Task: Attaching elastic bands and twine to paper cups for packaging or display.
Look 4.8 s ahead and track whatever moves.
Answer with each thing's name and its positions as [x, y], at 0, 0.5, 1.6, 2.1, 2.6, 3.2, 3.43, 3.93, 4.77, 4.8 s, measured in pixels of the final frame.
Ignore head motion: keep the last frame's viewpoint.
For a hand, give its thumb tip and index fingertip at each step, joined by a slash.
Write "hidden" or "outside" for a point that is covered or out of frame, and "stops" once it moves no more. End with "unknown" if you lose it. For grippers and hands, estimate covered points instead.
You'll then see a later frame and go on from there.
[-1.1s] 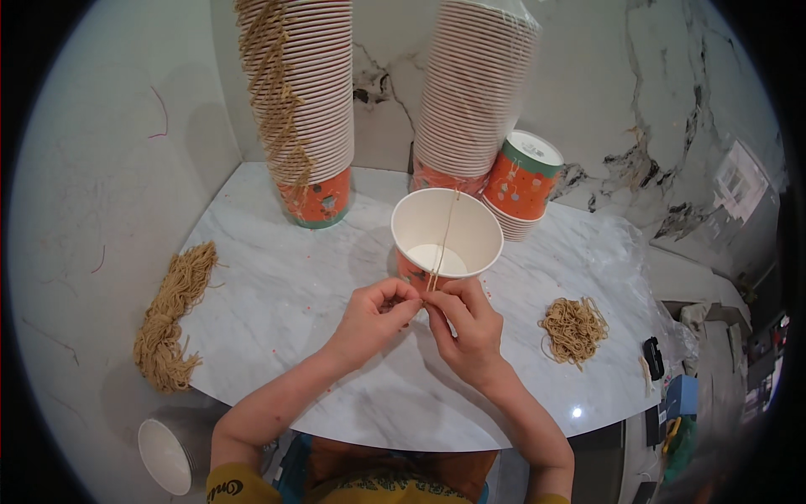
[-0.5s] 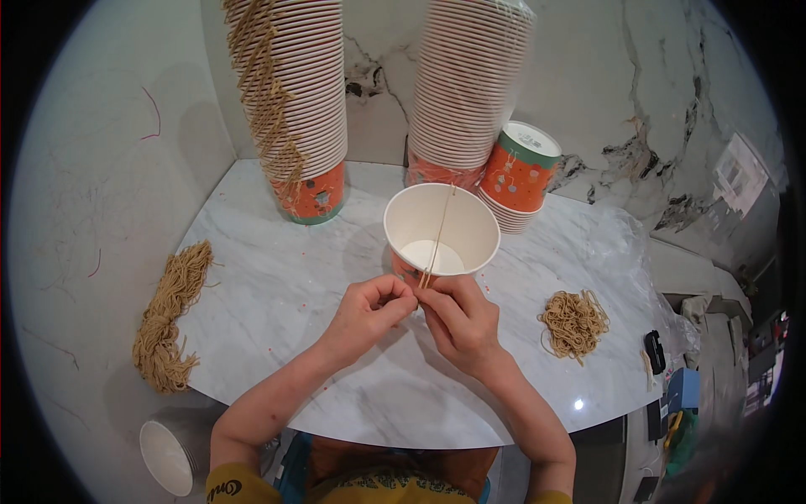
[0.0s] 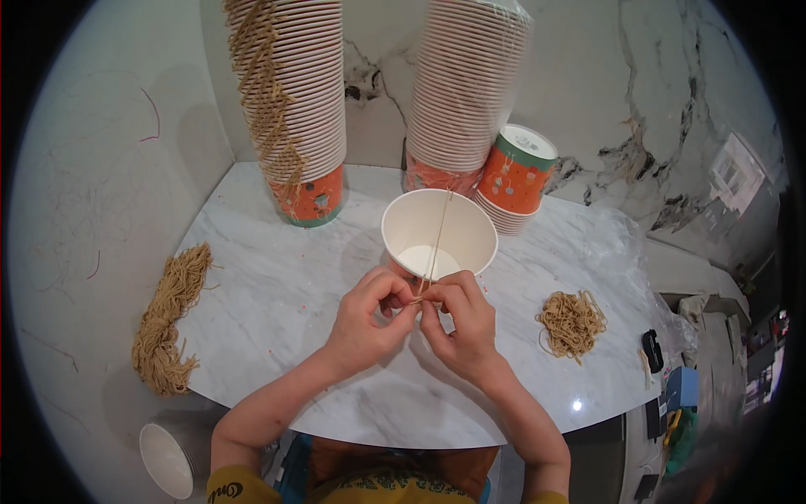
tan twine strand: [433, 261] [432, 263] [430, 272] [430, 276] [437, 279] [433, 280] [428, 280] [429, 278] [449, 278] [449, 278]
left hand: [413, 311]/[407, 303] [406, 307]/[408, 306] [416, 311]/[409, 296] [420, 317]/[416, 305] [419, 307]/[421, 305] [411, 295]/[413, 298] [408, 292]/[410, 296] stops
right hand: [425, 307]/[428, 297] [424, 309]/[426, 301] [429, 317]/[430, 306] [437, 313]/[435, 313] [427, 328]/[429, 326] [424, 326]/[427, 323] [431, 322]/[426, 320] [422, 321]/[427, 312] [437, 321]/[437, 313] [437, 322]/[437, 314]

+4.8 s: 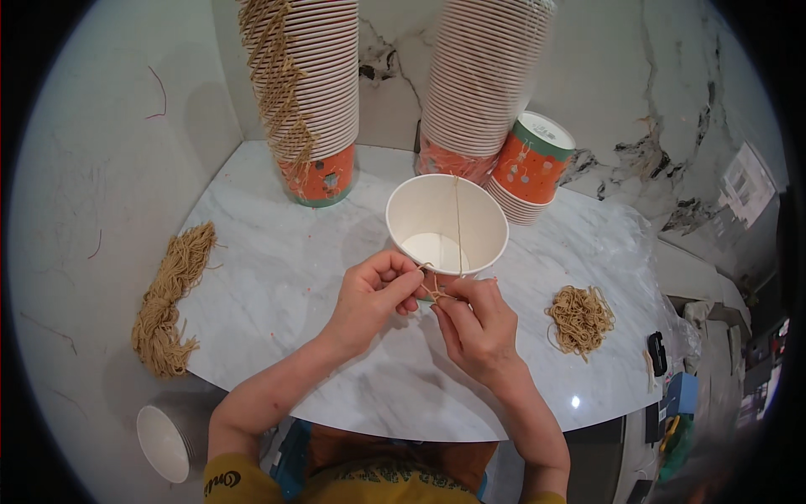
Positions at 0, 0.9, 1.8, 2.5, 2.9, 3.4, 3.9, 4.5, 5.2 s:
tan twine strand: [461, 266] [468, 267] [467, 273] [474, 272] stops
left hand: [415, 275]/[416, 278] [409, 268]/[411, 273] [401, 259]/[402, 263] [408, 266]/[406, 274] [407, 266]/[402, 279] [410, 271]/[415, 283] [402, 263]/[412, 269] [425, 304]/[440, 290] [427, 301]/[433, 302]

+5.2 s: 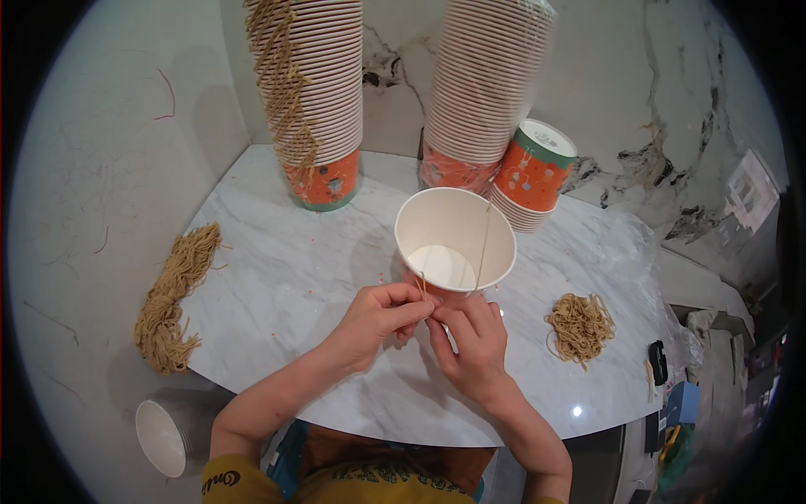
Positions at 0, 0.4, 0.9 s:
tan twine strand: [479, 278] [470, 293] [472, 288]
left hand: [427, 305]/[432, 306] [412, 286]/[414, 296] [407, 291]/[419, 301]
right hand: [434, 324]/[438, 316] [418, 354]/[433, 350] [428, 341]/[434, 333]

